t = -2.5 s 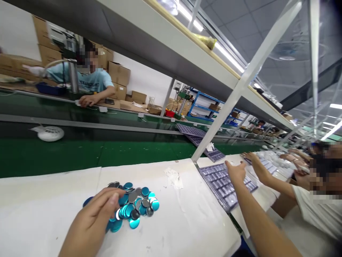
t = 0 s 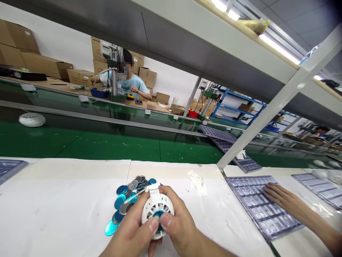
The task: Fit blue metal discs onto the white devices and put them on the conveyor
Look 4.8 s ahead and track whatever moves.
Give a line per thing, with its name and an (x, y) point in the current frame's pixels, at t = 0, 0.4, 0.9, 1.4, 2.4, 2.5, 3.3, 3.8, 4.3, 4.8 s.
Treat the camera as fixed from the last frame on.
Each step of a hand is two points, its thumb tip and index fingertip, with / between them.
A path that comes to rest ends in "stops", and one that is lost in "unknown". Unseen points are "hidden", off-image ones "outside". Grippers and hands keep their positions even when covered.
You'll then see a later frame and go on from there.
white round device: (158, 212) (152, 211) (105, 162) (65, 120) stops
white round device: hidden (280, 193) (264, 187) (256, 185) (135, 187) (135, 186) (144, 195) (149, 206) (144, 211) (137, 168)
blue metal disc: hidden hidden hidden hidden hidden (163, 184) (153, 199) (152, 213) (147, 220) hidden
right hand: (163, 220)/(152, 199) (166, 207)/(148, 194) (275, 177)/(285, 176) (242, 179)/(258, 172) (162, 185)/(161, 185) (164, 185)/(164, 187) (157, 198)/(151, 198) (156, 208)/(147, 186) (152, 225)/(144, 192) (169, 174)/(164, 175)

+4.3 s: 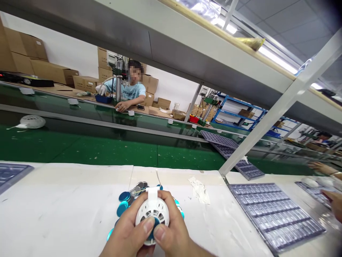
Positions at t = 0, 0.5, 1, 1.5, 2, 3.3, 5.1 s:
white round device: (152, 218) (141, 174) (149, 142) stops
right hand: (158, 233)/(148, 199) (173, 180)/(167, 182) (168, 189)/(165, 187) (165, 196)/(160, 197) (163, 200)/(157, 202) (149, 239)/(150, 187) unknown

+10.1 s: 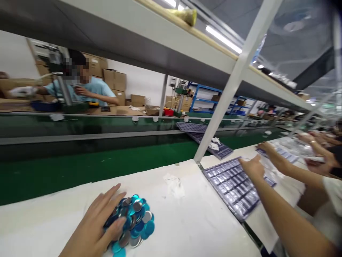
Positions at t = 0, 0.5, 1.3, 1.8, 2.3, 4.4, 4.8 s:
white round device: hidden (114, 212) (95, 221) (103, 227) (107, 229) hidden outside
blue metal disc: hidden hidden hidden (144, 202) (124, 237) hidden hidden
left hand: (116, 214)/(123, 196) (104, 205)/(122, 196) (83, 207)/(108, 199) (90, 214)/(112, 202) (97, 217)/(115, 202) unknown
right hand: (239, 157)/(251, 155) (108, 233)/(129, 176) (144, 214)/(141, 217) (146, 203)/(147, 201) (128, 234)/(124, 229) (215, 161)/(222, 154) (231, 161)/(240, 158)

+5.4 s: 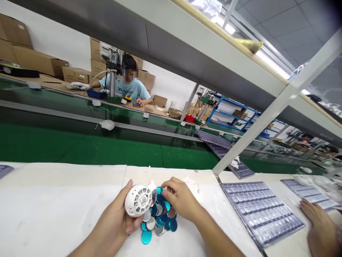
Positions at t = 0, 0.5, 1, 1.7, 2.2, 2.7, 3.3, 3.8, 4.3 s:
white round device: (138, 200) (140, 194) (146, 199) (149, 204) (152, 218) (130, 188) (117, 139) stops
white round device: hidden hidden hidden hidden hidden hidden (268, 188) (271, 187) (230, 179)
blue metal disc: hidden (158, 206) (157, 208) (156, 209) (154, 228) (127, 182) hidden hidden hidden
left hand: (137, 182)/(144, 203) (136, 184)/(145, 184) (144, 188)/(144, 179) (158, 206)/(148, 186) unknown
right hand: (163, 192)/(159, 189) (161, 210)/(160, 205) (160, 206)/(161, 207) (155, 205)/(161, 200) (158, 225)/(145, 203) (171, 183)/(160, 186) (180, 179)/(175, 178) (268, 182)/(275, 183) (226, 178)/(238, 171)

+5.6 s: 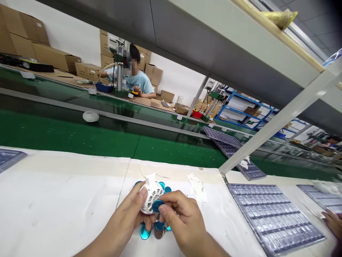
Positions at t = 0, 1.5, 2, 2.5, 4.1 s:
white round device: (151, 196) (130, 172) (152, 128) stops
white round device: hidden (285, 196) (272, 176) (269, 183) (152, 203)
blue metal disc: (158, 206) (127, 163) hidden hidden hidden
left hand: (150, 188)/(158, 191) (126, 168)/(141, 174) unknown
right hand: (161, 207)/(158, 206) (180, 177)/(172, 174) (262, 172)/(272, 171) (256, 180)/(273, 177) (162, 205)/(163, 204)

